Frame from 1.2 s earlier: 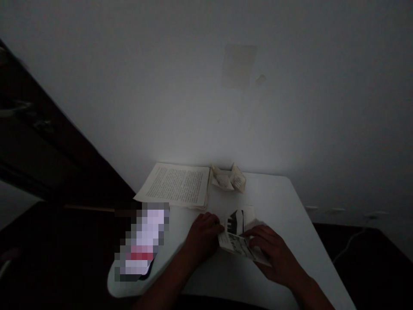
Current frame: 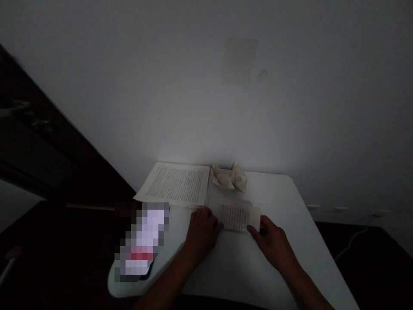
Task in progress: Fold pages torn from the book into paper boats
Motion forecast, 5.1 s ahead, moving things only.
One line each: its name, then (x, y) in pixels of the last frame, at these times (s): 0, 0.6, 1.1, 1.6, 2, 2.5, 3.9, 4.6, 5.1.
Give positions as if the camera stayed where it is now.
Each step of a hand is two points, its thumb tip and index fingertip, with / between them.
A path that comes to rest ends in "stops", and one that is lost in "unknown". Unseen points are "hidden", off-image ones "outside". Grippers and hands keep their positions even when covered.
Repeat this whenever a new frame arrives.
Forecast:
printed book page with black-and-white photos: (237, 218) (236, 217) (235, 217) (235, 215) (235, 216) (236, 217) (237, 220) (228, 228) (228, 224)
left hand: (220, 223)/(217, 225) (220, 222)/(216, 225) (221, 222)/(216, 224) (220, 224)/(216, 224) (221, 224)/(217, 225) (222, 227)/(217, 226) (214, 226)/(221, 223) (216, 223)/(221, 223) (212, 227)/(215, 225)
right hand: (250, 226)/(252, 225) (250, 225)/(254, 216) (238, 235)/(232, 229) (228, 238)/(222, 231) (237, 238)/(233, 233) (242, 240)/(237, 236) (247, 231)/(241, 229) (241, 255)/(228, 242) (236, 247)/(230, 245)

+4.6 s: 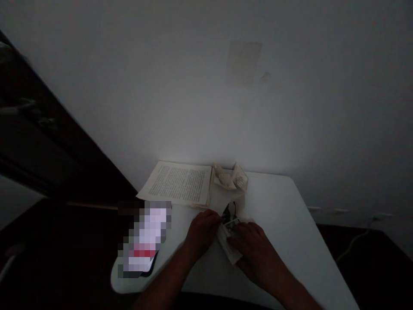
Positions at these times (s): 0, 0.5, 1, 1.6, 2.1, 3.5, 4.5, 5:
printed book page with black-and-white photos: (230, 227) (230, 224) (234, 219) (237, 215) stops
left hand: (218, 222)/(223, 223) (214, 226)/(217, 224) (214, 224)/(217, 224) (225, 236)/(234, 230) (224, 235)/(232, 226) (221, 232)/(228, 224) (221, 232)/(226, 230) (221, 234)/(225, 230)
right hand: (242, 254)/(229, 241) (237, 247)/(232, 244) (239, 229)/(241, 238) (241, 220)/(243, 233) (243, 219)/(244, 230) stops

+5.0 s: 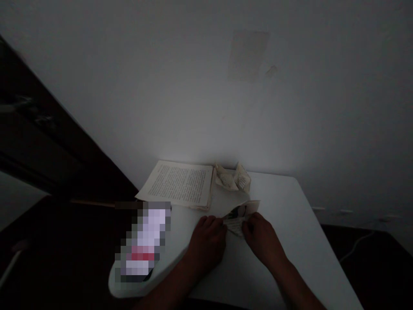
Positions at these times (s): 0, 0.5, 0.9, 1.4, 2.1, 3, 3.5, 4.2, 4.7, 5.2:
right hand: (245, 222)/(245, 232) (245, 222)/(245, 232) (239, 222)/(245, 232) (232, 225)/(242, 227) (236, 229)/(244, 231) (240, 232)/(250, 239) (243, 235)/(251, 239) (250, 241)/(257, 244) (254, 245)/(260, 246) (256, 247)/(261, 249)

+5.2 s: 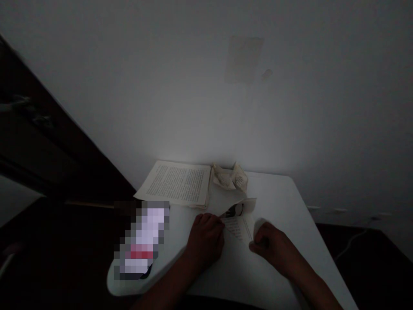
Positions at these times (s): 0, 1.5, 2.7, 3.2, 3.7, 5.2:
printed book page with black-and-white photos: (239, 220) (241, 225) (237, 228) (232, 226) (231, 226) (238, 225)
left hand: (222, 233)/(227, 229) (227, 239)/(230, 224) (231, 254)/(233, 227) (229, 252)/(233, 228) (230, 242)/(233, 216) (233, 233)/(236, 216)
right hand: (252, 244)/(257, 245) (256, 224)/(256, 229) (244, 253)/(241, 229) (231, 237)/(229, 215) (232, 232)/(229, 211) (245, 236)/(242, 219)

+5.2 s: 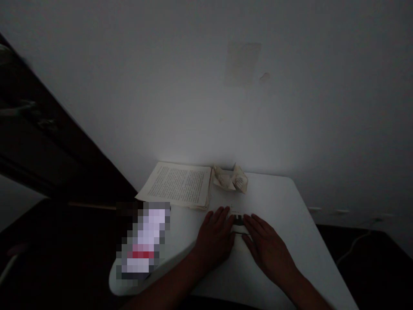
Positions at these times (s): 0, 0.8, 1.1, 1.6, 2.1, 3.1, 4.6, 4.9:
printed book page with black-and-white photos: (238, 226) (239, 229) (244, 220) (233, 227) (236, 225) (228, 229) stops
left hand: (233, 234)/(236, 218) (237, 238)/(235, 217) (236, 239)/(233, 215) (236, 240)/(232, 213) (238, 239)/(232, 214) (237, 246)/(232, 212) (227, 261)/(225, 227) (214, 249)/(217, 236)
right hand: (245, 238)/(242, 220) (244, 248)/(245, 226) (224, 253)/(228, 220) (228, 242)/(231, 211) (238, 238)/(238, 212) (231, 244)/(229, 216) (233, 239)/(232, 214) unknown

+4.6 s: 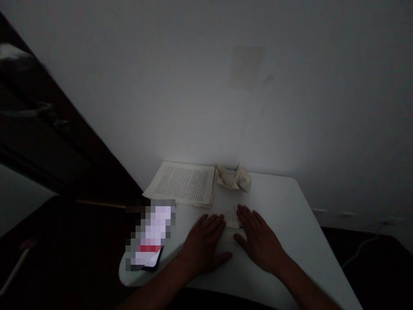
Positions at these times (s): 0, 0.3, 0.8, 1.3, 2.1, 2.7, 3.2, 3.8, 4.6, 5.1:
printed book page with black-and-white photos: (232, 226) (230, 226) (235, 226) (237, 227) (240, 226) (239, 225) (239, 227) stops
left hand: (230, 257)/(228, 224) (218, 245)/(221, 233) (229, 246)/(232, 227) (233, 249)/(236, 227) (236, 247)/(236, 228) (228, 232)/(230, 231) (228, 243)/(228, 234) (228, 245)/(231, 228) stops

